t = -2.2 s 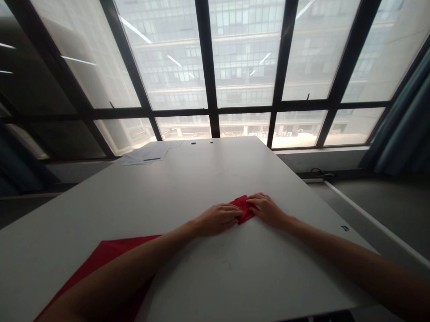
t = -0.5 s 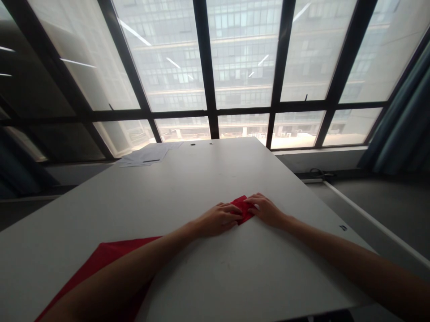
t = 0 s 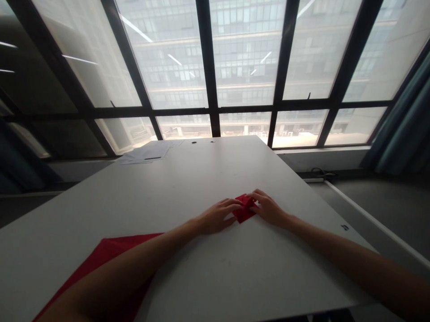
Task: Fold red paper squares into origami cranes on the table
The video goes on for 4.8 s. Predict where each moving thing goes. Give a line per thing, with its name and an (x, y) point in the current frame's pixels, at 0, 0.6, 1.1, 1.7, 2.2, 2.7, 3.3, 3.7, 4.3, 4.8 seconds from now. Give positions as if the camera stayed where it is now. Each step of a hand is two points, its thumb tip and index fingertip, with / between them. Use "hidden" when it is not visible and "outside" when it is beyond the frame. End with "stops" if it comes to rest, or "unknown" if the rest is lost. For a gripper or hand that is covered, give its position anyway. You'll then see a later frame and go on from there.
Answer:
left hand: (237, 219)/(246, 209) (234, 209)/(236, 211) (234, 211)/(236, 209) (235, 213)/(237, 210) (235, 215)/(235, 209) (235, 213)/(235, 209) (232, 207)/(238, 208) (232, 207)/(237, 205) (231, 204)/(236, 203) (231, 201)/(232, 207)
right hand: (252, 206)/(245, 201) (260, 207)/(253, 212) (250, 213)/(249, 211) (256, 210)/(251, 211) (256, 208)/(251, 210) (257, 207)/(253, 209) (256, 206)/(250, 207) (255, 205)/(247, 204) (253, 202)/(246, 205) (252, 198)/(244, 199)

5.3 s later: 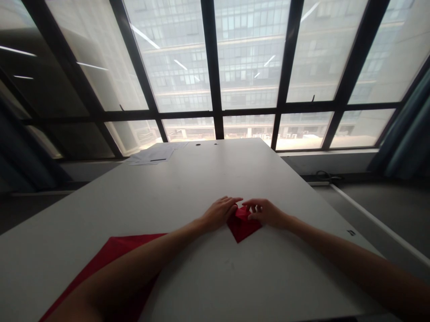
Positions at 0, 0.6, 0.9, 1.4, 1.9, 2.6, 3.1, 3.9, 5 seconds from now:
folded red origami paper: (243, 223) (244, 223) (245, 221) (255, 218) (254, 219) (247, 208) (247, 208) (249, 206) (248, 213)
left hand: (237, 205)/(243, 200) (235, 209)/(242, 209) (238, 208)/(244, 204) (246, 232)/(257, 225) (246, 234)/(256, 229) (242, 215)/(246, 213) (243, 220)/(252, 207) (241, 226)/(248, 208) (241, 218)/(247, 203)
right hand: (249, 217)/(243, 207) (249, 225)/(244, 215) (250, 208)/(256, 215) (255, 203)/(257, 200) (253, 213)/(244, 204) (256, 206)/(254, 195) (250, 214)/(243, 199) (258, 203)/(259, 190) (259, 232)/(245, 211)

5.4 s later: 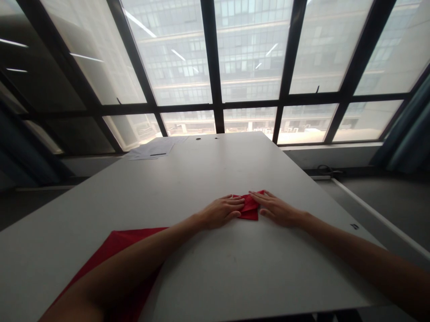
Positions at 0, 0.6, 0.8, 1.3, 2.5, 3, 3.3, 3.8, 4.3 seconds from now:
folded red origami paper: (249, 206) (251, 203) (251, 203) (250, 204) (248, 204) (248, 204) (248, 204) (248, 199) (244, 193)
left hand: (241, 214)/(251, 206) (243, 215)/(252, 206) (243, 215)/(252, 206) (244, 216)/(255, 206) (241, 214)/(250, 212) (243, 217)/(249, 214) (242, 213)/(246, 215) (238, 198)/(239, 201) (234, 191)/(231, 186)
right hand: (258, 212)/(248, 196) (260, 200)/(259, 187) (262, 195)/(262, 181) (255, 207)/(250, 192) (255, 207)/(249, 192) (255, 207)/(249, 194) (255, 208)/(249, 195) (257, 200)/(253, 201) (261, 190)/(258, 182)

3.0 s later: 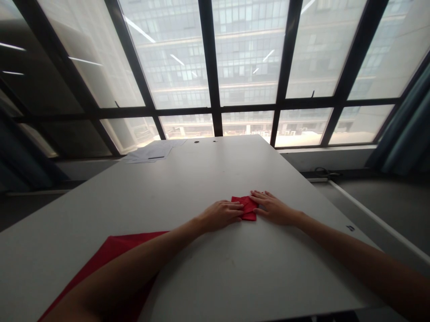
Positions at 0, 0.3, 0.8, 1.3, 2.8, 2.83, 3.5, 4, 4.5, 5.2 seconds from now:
folded red origami paper: (247, 207) (247, 207) (246, 202) (242, 196) (241, 208) (241, 208) (244, 208) stops
left hand: (242, 220)/(248, 217) (240, 216)/(244, 219) (237, 202)/(237, 204) (232, 194)/(229, 189) (234, 203)/(233, 194) (233, 202)/(233, 194) (235, 208)/(239, 198) (232, 206)/(241, 205) (239, 212)/(241, 205) (240, 215)/(243, 211)
right hand: (253, 210)/(248, 197) (254, 211)/(247, 198) (256, 203)/(252, 204) (259, 193)/(257, 185) (252, 212)/(241, 204) (252, 211)/(241, 204) (255, 207)/(246, 207) (251, 216)/(243, 208) (253, 213)/(242, 208) (253, 217)/(242, 201)

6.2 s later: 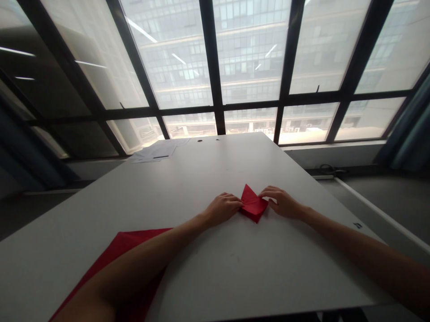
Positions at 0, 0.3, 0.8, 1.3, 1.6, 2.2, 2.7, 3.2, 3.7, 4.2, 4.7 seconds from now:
left hand: (241, 208)/(246, 209) (242, 210)/(246, 210) (244, 218)/(248, 215) (244, 223)/(251, 217) (245, 224)/(252, 221) (248, 224)/(248, 221) (246, 215)/(246, 218) (239, 213)/(249, 216) (242, 208)/(247, 203) (241, 207)/(247, 201) (245, 212)/(252, 207)
right hand: (270, 201)/(256, 199) (262, 206)/(255, 206) (262, 213)/(250, 203) (262, 210)/(249, 207) (259, 213)/(248, 212) (257, 222)/(255, 220) (257, 212)/(258, 216) (262, 212)/(253, 216) (261, 220)/(253, 220) (261, 210)/(260, 214) (260, 204)/(252, 199)

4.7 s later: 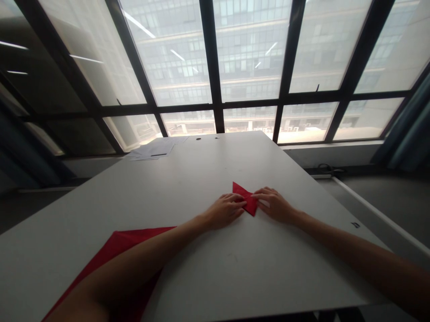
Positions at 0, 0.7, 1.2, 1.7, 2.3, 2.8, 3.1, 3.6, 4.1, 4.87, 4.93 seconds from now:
left hand: (243, 211)/(250, 206) (244, 219)/(254, 213) (245, 220)/(254, 212) (246, 228)/(257, 218) (245, 236)/(259, 226) (246, 233)/(259, 222) (245, 244)/(261, 229) (242, 210)/(247, 197) (243, 210)/(251, 201) (240, 202)/(241, 206) (241, 203)/(241, 207)
right hand: (259, 204)/(251, 198) (262, 202)/(257, 202) (255, 204)/(252, 198) (257, 208)/(252, 209) (257, 217)/(244, 206) (257, 216)/(245, 200) (257, 217)/(244, 205) (256, 220)/(244, 200) (255, 211)/(245, 198) unknown

